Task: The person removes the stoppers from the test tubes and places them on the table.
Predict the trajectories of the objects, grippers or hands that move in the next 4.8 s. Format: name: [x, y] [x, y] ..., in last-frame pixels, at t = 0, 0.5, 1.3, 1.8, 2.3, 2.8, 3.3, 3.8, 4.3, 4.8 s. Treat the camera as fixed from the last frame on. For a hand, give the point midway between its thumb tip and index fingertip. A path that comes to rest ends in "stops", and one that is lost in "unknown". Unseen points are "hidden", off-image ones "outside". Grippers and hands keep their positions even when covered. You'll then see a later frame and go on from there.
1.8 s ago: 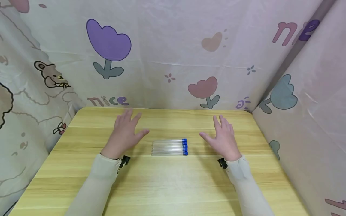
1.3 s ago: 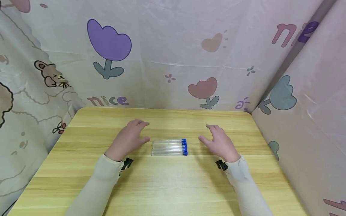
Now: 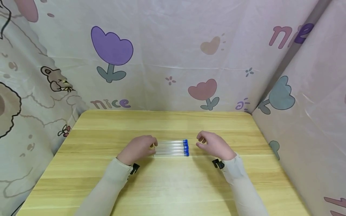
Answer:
clear test tube: [170, 155] [170, 155] [170, 156] [169, 156] [170, 156] [172, 151] [173, 130] [173, 125] stops
blue stopper: [187, 155] [187, 155] [186, 155] [186, 155] [187, 154] [190, 150] [191, 125] [193, 121] [195, 125] [195, 126]
left hand: [151, 150] [151, 153] [149, 156] [149, 157] [149, 158] [150, 153] [152, 137] [151, 131] [151, 130] [153, 128]
right hand: [194, 143] [195, 144] [194, 146] [193, 146] [193, 146] [193, 144] [188, 128] [189, 123] [189, 127] [190, 127]

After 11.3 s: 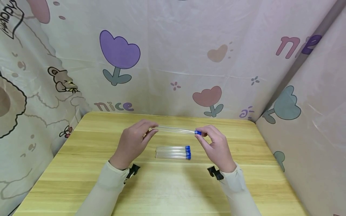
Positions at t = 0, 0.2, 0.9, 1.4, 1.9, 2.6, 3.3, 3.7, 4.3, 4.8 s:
clear test tube: [176, 130] [176, 130] [177, 131] [177, 131] [176, 132] [175, 132] [176, 132] [174, 129] [171, 125] [171, 148]
left hand: [153, 130] [154, 130] [154, 131] [154, 131] [154, 131] [153, 132] [153, 132] [150, 130] [148, 129] [156, 147]

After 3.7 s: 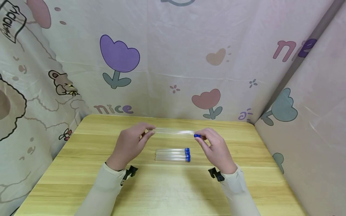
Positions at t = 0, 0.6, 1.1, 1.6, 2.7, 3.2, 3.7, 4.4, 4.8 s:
clear test tube: [174, 131] [170, 127] [171, 150] [174, 158] [172, 162] stops
blue stopper: [197, 136] [204, 132] [202, 132] [203, 133] [203, 132] [206, 131] [210, 141] [208, 147] hidden
left hand: [149, 132] [148, 131] [155, 150] [157, 158] [151, 162] [152, 162] [152, 161] [153, 153] [154, 144]
right hand: [193, 138] [198, 135] [197, 135] [198, 135] [198, 134] [203, 133] [206, 144] [207, 146] [197, 138]

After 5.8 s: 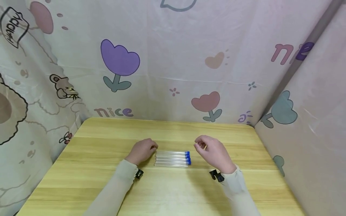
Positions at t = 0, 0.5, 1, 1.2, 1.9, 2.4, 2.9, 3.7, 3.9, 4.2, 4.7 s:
clear test tube: [171, 152] [171, 152] [171, 153] [171, 153] [171, 135] [172, 130] [171, 136] [171, 138] [171, 138] stops
blue stopper: [188, 152] [188, 152] [187, 154] [187, 154] [188, 130] [194, 129] [193, 139] [192, 139] [193, 139] [195, 139] [195, 136]
left hand: [153, 150] [154, 151] [154, 154] [154, 154] [153, 141] [148, 136] [147, 135] [149, 140] [150, 139] [151, 140] [153, 140]
right hand: [192, 146] [192, 146] [191, 147] [191, 148] [192, 142] [188, 130] [188, 141] [187, 142] [187, 143] [189, 143] [190, 139]

